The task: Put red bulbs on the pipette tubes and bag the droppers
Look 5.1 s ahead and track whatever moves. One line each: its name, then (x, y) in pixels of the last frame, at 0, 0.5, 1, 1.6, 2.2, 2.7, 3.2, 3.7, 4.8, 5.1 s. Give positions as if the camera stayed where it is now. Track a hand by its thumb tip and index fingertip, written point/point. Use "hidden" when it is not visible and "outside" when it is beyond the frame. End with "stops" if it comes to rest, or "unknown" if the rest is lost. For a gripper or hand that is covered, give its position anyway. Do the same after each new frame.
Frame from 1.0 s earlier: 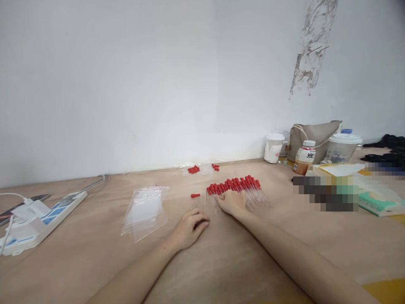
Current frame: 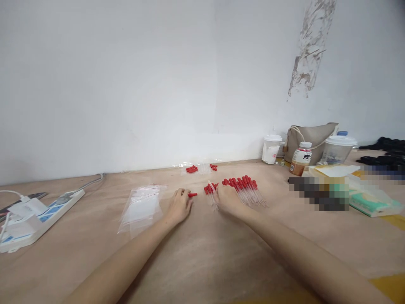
red rubber bulb: (192, 195) (197, 207) (200, 213) (201, 220) (199, 222) (203, 221) (220, 187) hidden hidden hidden
clear pipette tube: (213, 190) (219, 206) (211, 212) (210, 218) (210, 221) (214, 221) (223, 199) hidden hidden hidden
clear zip bag: (146, 218) (146, 218) (146, 218) (146, 218) (146, 218) (146, 218) (146, 218) (146, 218) (204, 228) (208, 230)
left hand: (193, 200)/(193, 194) (197, 208)/(199, 208) (201, 215)/(204, 218) (202, 221)/(205, 224) (203, 223)/(203, 225) (204, 224)/(205, 219) (199, 220)/(203, 213) (185, 213)/(185, 206) (192, 235)/(197, 209) (200, 254)/(210, 234)
right hand: (216, 192)/(217, 193) (226, 208)/(220, 208) (220, 214)/(215, 216) (218, 216)/(214, 220) (214, 219)/(214, 225) (221, 218)/(220, 222) (224, 189)/(226, 196) (226, 192)/(230, 196) (231, 204)/(232, 207) (218, 193)/(218, 189)

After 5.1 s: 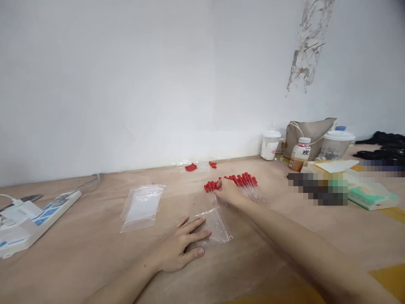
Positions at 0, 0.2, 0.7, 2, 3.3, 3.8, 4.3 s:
clear dropper with red bulb: hidden (217, 193) (225, 189) (231, 221) (213, 234) stops
clear dropper with red bulb: hidden hidden hidden hidden hidden (211, 193) (225, 183)
left hand: (203, 254)/(212, 233) (200, 248)/(207, 232) (196, 244)/(210, 236) (198, 247)/(205, 225) (193, 242)/(200, 226) (198, 249)/(205, 237) (197, 249)/(204, 238)
right hand: (219, 191)/(219, 187) (215, 191)/(216, 185) (225, 191)/(226, 176) (236, 221)/(241, 214) (234, 202)/(234, 204) (211, 185)/(212, 185) (224, 178)/(220, 179)

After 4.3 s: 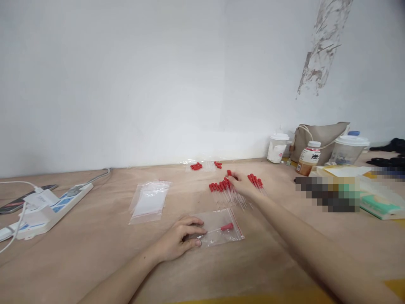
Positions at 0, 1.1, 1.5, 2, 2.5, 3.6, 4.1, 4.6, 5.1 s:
clear dropper with red bulb: (231, 182) (233, 218) (220, 224) (222, 232) stops
clear dropper with red bulb: hidden hidden hidden hidden (221, 194) (249, 203) (252, 204) (247, 205) (228, 223)
left hand: (202, 244)/(208, 233) (204, 236)/(209, 216) (203, 236)/(210, 217) (201, 232)/(209, 223) (201, 233)/(209, 223) (203, 239)/(211, 226) (203, 239)/(211, 227) (203, 239)/(209, 219) (204, 239)/(209, 217)
right hand: (229, 177)/(225, 179) (239, 212)/(238, 208) (234, 215)/(230, 209) (223, 195)/(225, 197) (219, 194)/(220, 193) (247, 199)/(256, 193) (250, 198)/(260, 193) (247, 199)/(255, 198) (235, 219)/(235, 219)

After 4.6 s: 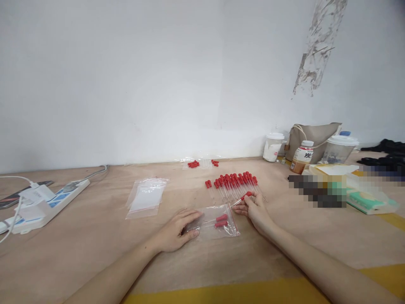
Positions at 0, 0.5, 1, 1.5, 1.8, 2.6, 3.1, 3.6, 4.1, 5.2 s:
clear dropper with red bulb: (240, 200) (221, 217) (213, 219) stops
clear dropper with red bulb: (211, 190) (211, 190) (211, 190) (211, 190) (211, 191) (241, 198) (246, 198) (242, 201) (229, 212) (213, 216)
right hand: (241, 195)/(248, 195) (229, 215)/(230, 214) (230, 215)/(227, 218) (216, 190)/(216, 191) (210, 189)/(211, 185) (240, 199)/(238, 181) (244, 194)/(251, 186) (241, 197)/(247, 193) (233, 212)/(232, 209) (229, 208)/(225, 206)

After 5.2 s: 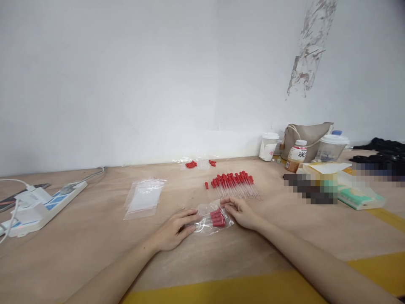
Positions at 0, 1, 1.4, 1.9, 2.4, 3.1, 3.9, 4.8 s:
clear zip bag: (211, 219) (212, 217) (211, 218) (212, 217) (211, 217) (210, 219) (208, 218) (194, 217)
clear dropper with red bulb: (211, 225) (211, 225) (211, 225) (211, 225) (211, 225) (211, 225) (211, 228) (192, 225)
clear dropper with red bulb: (211, 222) (211, 222) (211, 222) (211, 222) (211, 222) (211, 222) (210, 223) (193, 221)
clear dropper with red bulb: (210, 219) (210, 219) (210, 219) (210, 219) (210, 219) (210, 219) (209, 219) (194, 217)
clear dropper with red bulb: (210, 215) (208, 211) (208, 211) (208, 211) (208, 211) (208, 211) (207, 212) (196, 208)
clear dropper with red bulb: (208, 193) (236, 178) (238, 193) (238, 196) (225, 205) (217, 211) (209, 215) (195, 212)
left hand: (194, 228)/(203, 217) (194, 227)/(204, 214) (195, 228)/(203, 214) (194, 227)/(203, 214) (194, 227)/(201, 210) (194, 228)/(201, 212) (194, 228)/(201, 212) (185, 213)/(189, 207)
right hand: (225, 206)/(221, 205) (232, 178)/(237, 167) (237, 189)/(244, 182) (237, 192)/(243, 187) (230, 206)/(229, 204) (228, 210)/(225, 209) (223, 211)/(221, 211) (230, 208)/(226, 210)

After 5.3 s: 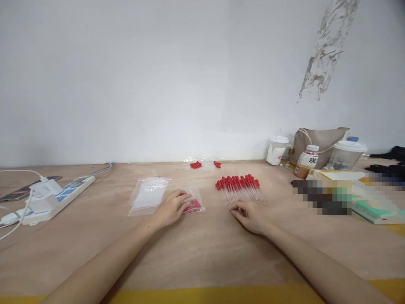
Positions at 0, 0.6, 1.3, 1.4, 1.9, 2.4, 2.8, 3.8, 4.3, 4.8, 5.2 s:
clear zip bag: (189, 203) (182, 191) stops
clear zip bag: (149, 196) (149, 196) (152, 191) (164, 191) (212, 222) (211, 224) (212, 225) (213, 223) (212, 222) (215, 224) (219, 225)
clear dropper with red bulb: hidden hidden (234, 188) (235, 189) (240, 178) (244, 200) (238, 204) (224, 220) (222, 220) (219, 224) (218, 230)
left hand: (190, 204)/(194, 198) (173, 194)/(169, 183) (156, 188)/(155, 187) (169, 192)/(172, 185) (204, 228)/(211, 215) (198, 234)/(198, 222) (199, 235)/(200, 223) (203, 244)/(211, 221) (202, 242)/(210, 221) stops
right hand: (235, 212)/(231, 214) (235, 212)/(231, 216) (232, 186)/(233, 188) (231, 187)/(232, 187) (238, 180)/(239, 185) (239, 199)/(251, 186) (235, 200)/(242, 194) (234, 217)/(234, 214) (232, 217)/(233, 215) (233, 216)/(228, 214) (242, 224)/(246, 231)

